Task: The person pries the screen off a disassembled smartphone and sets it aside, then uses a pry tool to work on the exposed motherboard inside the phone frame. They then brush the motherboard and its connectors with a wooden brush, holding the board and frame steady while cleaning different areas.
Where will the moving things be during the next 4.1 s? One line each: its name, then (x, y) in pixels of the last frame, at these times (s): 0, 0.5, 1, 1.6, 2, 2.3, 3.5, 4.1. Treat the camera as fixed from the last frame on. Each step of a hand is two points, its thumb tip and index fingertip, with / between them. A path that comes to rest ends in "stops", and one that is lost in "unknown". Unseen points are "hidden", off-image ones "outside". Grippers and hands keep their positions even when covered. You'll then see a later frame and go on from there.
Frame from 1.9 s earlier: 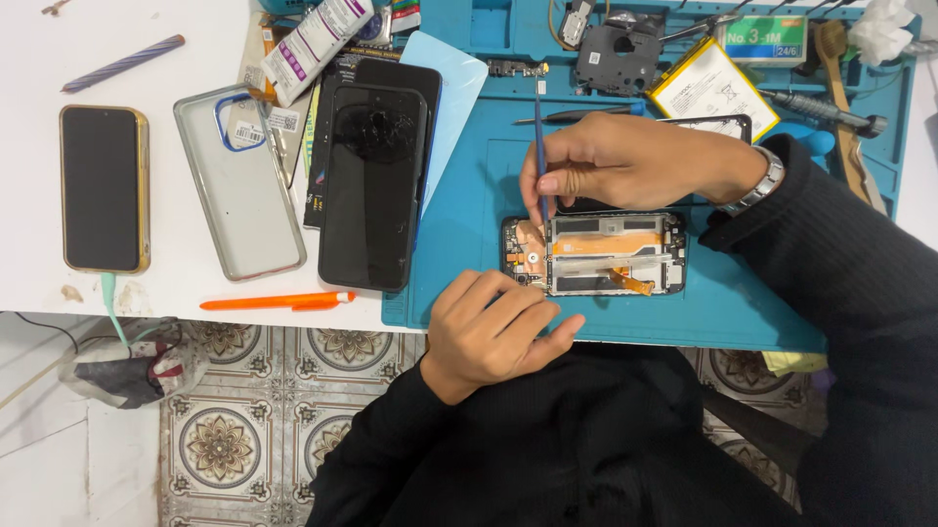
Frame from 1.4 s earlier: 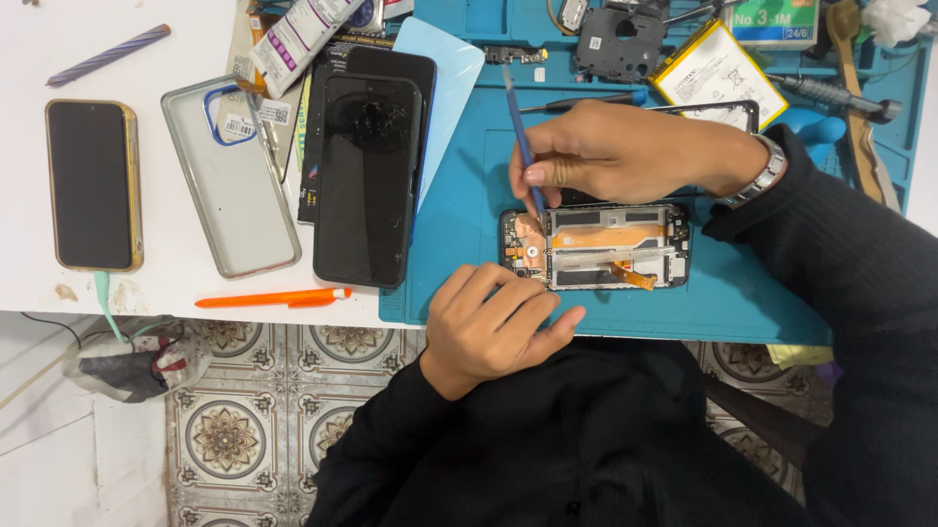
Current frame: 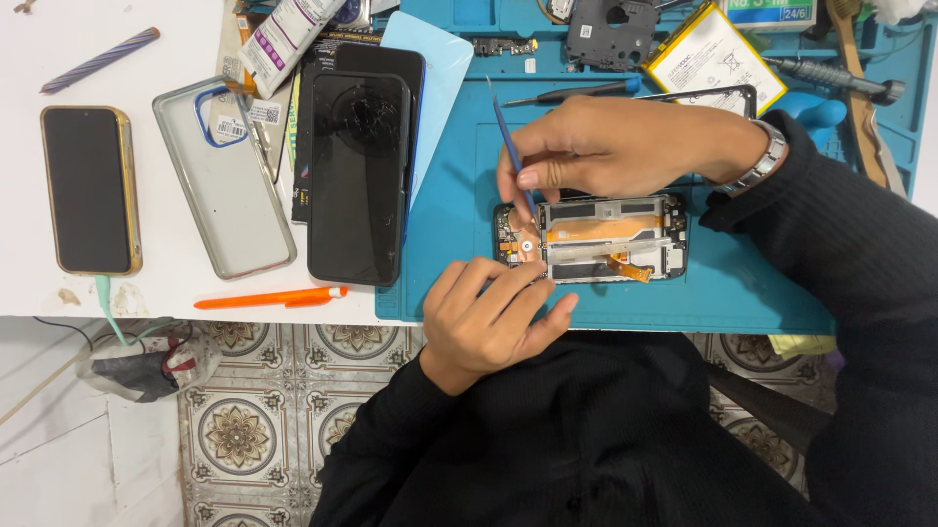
blue pry tool: (511, 152) (497, 167) (514, 118) (533, 124) (543, 130) (546, 142) (577, 185) (610, 166)
left hand: (567, 291)/(538, 283) (575, 293)/(547, 282) (561, 282)/(537, 262) (573, 281)/(556, 245) (569, 276)/(553, 242) (572, 276)/(558, 238) (564, 275)/(550, 246) (558, 278)/(526, 219)
right hand: (521, 186)/(515, 203) (510, 199)/(533, 197) (527, 162)/(533, 175) (537, 178)/(525, 164) (544, 183)/(535, 172) (550, 188)/(538, 175) (570, 216)/(561, 194) (580, 212)/(594, 198)

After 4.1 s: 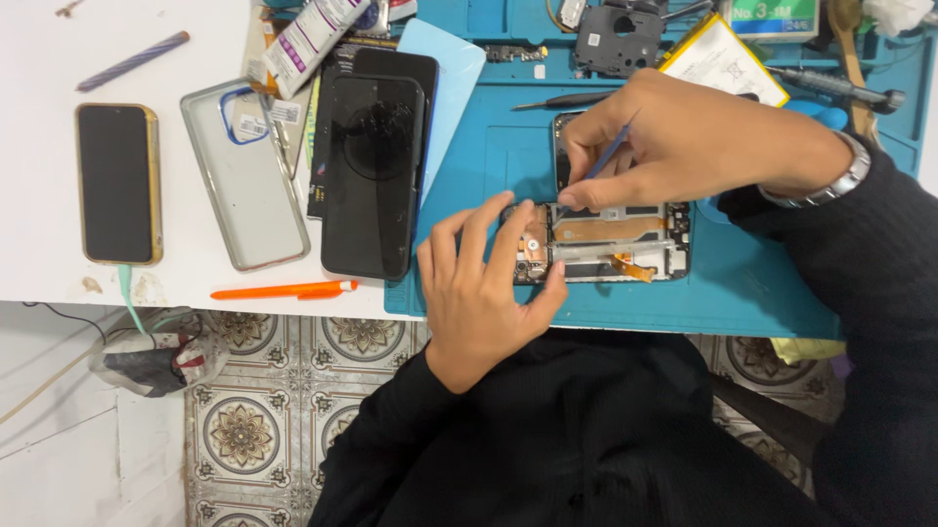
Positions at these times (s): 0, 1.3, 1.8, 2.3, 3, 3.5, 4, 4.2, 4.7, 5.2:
blue pry tool: (604, 158) (687, 204) (699, 198) hidden hidden hidden hidden hidden (724, 199) (720, 207)
phone motherboard with copper shield: (531, 242) (562, 253) (558, 262) (538, 296) (536, 287) (538, 281) (539, 280) (540, 281) (558, 273) (564, 257)
left hand: (554, 265)/(524, 207) (600, 274)/(564, 207) (606, 285)/(557, 227) (598, 337)/(512, 276) (597, 325)/(516, 267) (602, 327)/(519, 263) (601, 325)/(523, 262) (601, 326)/(525, 265) (622, 316)/(544, 251) (625, 299)/(554, 245)
right hand: (574, 200)/(589, 189) (646, 228)/(653, 228) (658, 223)/(658, 219) outside outside unknown

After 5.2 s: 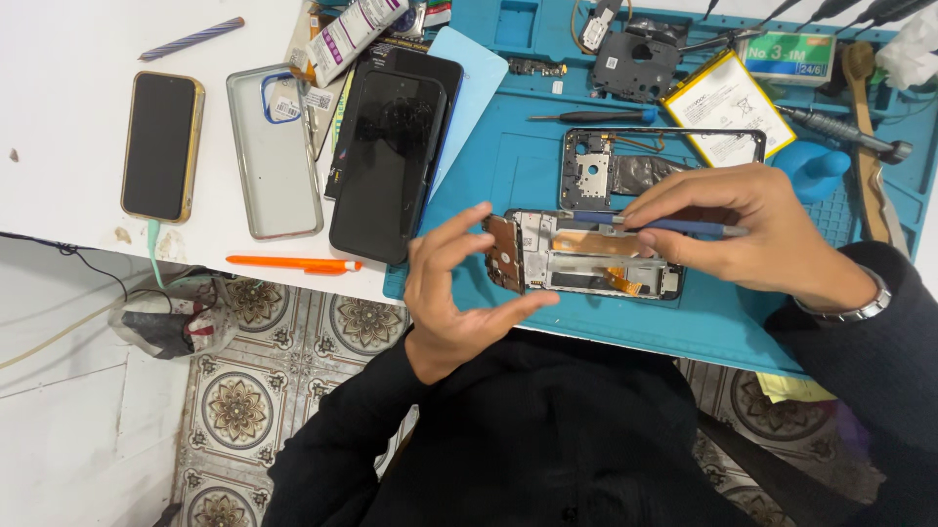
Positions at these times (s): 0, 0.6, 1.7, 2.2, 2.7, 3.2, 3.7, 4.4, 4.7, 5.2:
blue pry tool: (652, 224) (689, 193) (897, 103) outside outside (771, 274) (722, 253) (728, 244) (720, 251) (704, 268)
phone motherboard with copper shield: (504, 253) (523, 211) (515, 202) (523, 213) (530, 209) (543, 241) (572, 226) (570, 217) (564, 221) (571, 230)
wooden brush: (866, 143) (866, 143) (866, 143) (866, 143) (879, 120) (713, 194) (643, 209) (631, 234) (627, 238) (618, 246)
left hand: (553, 299)/(484, 236) (535, 248)/(508, 183) (505, 210)/(491, 195) (509, 217)/(485, 202) (513, 216)/(491, 201) (521, 228)/(507, 200) (555, 222)/(547, 188) (567, 239)/(563, 190) (576, 249)/(560, 189) (570, 254)/(559, 206)
right hand: (654, 243)/(637, 224) (671, 201)/(663, 179) (858, 116)/(899, 108) (892, 129)/outside (887, 94)/(919, 89) (741, 196)/(735, 180) (657, 225)/(667, 190) (653, 238)/(707, 224) (650, 249)/(701, 237) (640, 261)/(691, 247)

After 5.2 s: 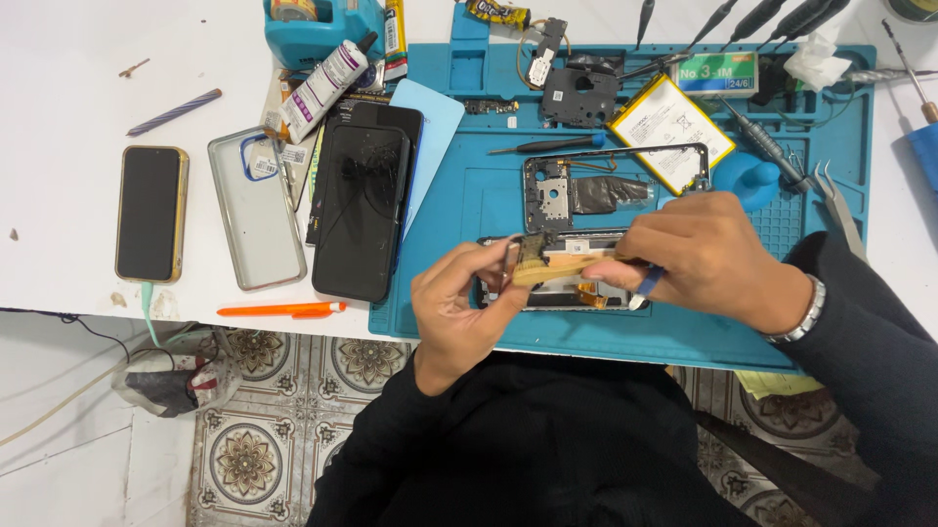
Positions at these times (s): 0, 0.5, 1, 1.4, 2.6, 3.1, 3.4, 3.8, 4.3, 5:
blue pry tool: (651, 278) (659, 266) (648, 277) (628, 277) (640, 281) (645, 262) (642, 266) (629, 275) (629, 264) (645, 254)
phone motherboard with copper shield: (526, 256) (517, 256) (509, 252) (516, 244) (510, 248) (508, 241) (509, 244) (521, 243) (496, 230) (483, 214)
wooden brush: (579, 265) (582, 256) (578, 251) (570, 248) (583, 255) (583, 229) (578, 237) (566, 249) (564, 239) (579, 228)
left hand: (529, 277)/(512, 236) (522, 277)/(502, 239) (521, 272)/(498, 230) (516, 263)/(497, 226) (521, 264)/(502, 218) (524, 259)/(508, 214) (523, 262)/(506, 215) (526, 258)/(508, 213) (511, 252)/(488, 202) (495, 246)/(463, 194)
right hand: (594, 278)/(638, 260) (595, 262)/(642, 253) (594, 267)/(637, 254) (575, 269)/(623, 250) (583, 273)/(636, 261) (586, 253)/(640, 246) (581, 260)/(633, 254) (577, 261)/(628, 249) (576, 251)/(624, 245) (591, 237)/(637, 238)

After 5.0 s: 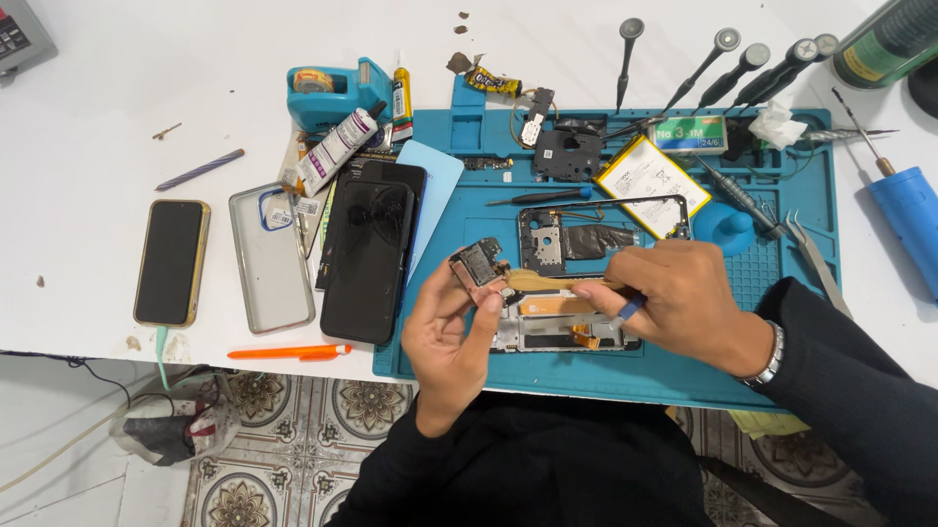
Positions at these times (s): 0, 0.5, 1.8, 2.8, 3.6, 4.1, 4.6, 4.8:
blue pry tool: (632, 306) (631, 299) (643, 304) (642, 316) (645, 327) (641, 325) (650, 347) (684, 411)
phone motherboard with copper shield: (482, 269) (483, 278) (513, 305) (532, 309) (535, 314) (534, 312) (532, 307) (523, 301)
wooden brush: (569, 284) (572, 279) (587, 284) (583, 299) (586, 308) (582, 304) (580, 334) (586, 491)
left hand: (493, 299)/(464, 251) (494, 302)/(461, 259) (520, 321)/(488, 272) (540, 327)/(508, 268) (543, 329)/(510, 272) (543, 331)/(512, 273) (536, 329)/(505, 274) (530, 321)/(498, 270)
right hand: (582, 290)/(624, 291) (580, 284)/(618, 288) (580, 304)/(566, 280) (580, 312)/(569, 290) (584, 324)/(585, 305) (576, 320)/(574, 299) (586, 348)/(582, 326) (612, 442)/(606, 412)

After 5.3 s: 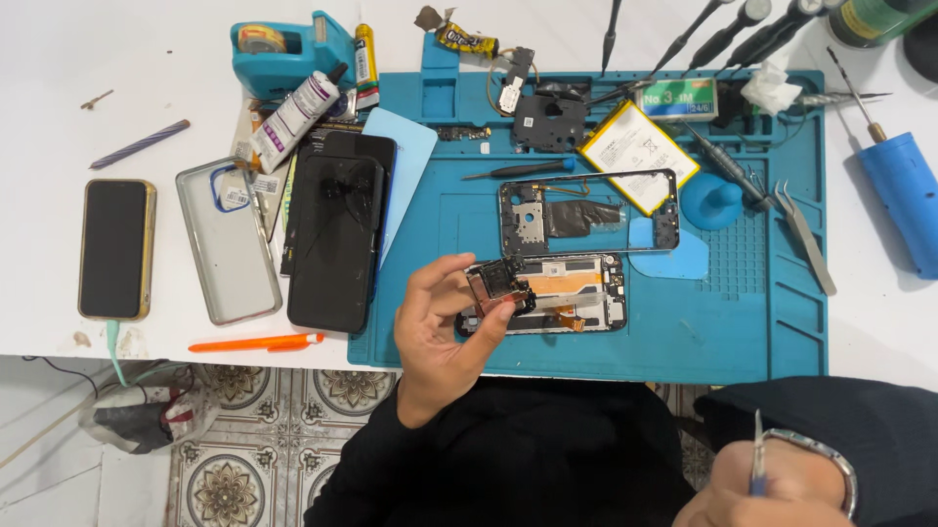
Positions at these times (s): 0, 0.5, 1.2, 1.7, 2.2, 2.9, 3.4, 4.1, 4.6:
blue pry tool: (758, 476) (647, 336) (633, 286) (635, 282) (638, 278) (646, 250) (634, 264) (651, 255) (658, 250)
phone motherboard with copper shield: (498, 285) (486, 282) (498, 289) (498, 285) (487, 272) (463, 274) (498, 304) (510, 316) (496, 315)
wooden brush: (569, 395) (560, 313) (571, 271) (586, 240) (561, 261) (563, 238) (564, 282) (567, 261) (569, 254)
left hand: (509, 305)/(471, 250) (498, 306)/(459, 250) (509, 307)/(472, 253) (509, 309)/(469, 250) (494, 299)/(453, 241) (474, 286)/(437, 237) (495, 314)/(507, 305) (512, 321)/(515, 319) (515, 327)/(493, 334)
right hand: (693, 480)/(706, 481) (598, 285)/(573, 264) (550, 297)/(567, 276) (597, 250)/(574, 227) (566, 278)/(580, 260) (588, 254)/(615, 269) (591, 280)/(634, 290) (594, 272)/(640, 260) (593, 265)/(643, 256)

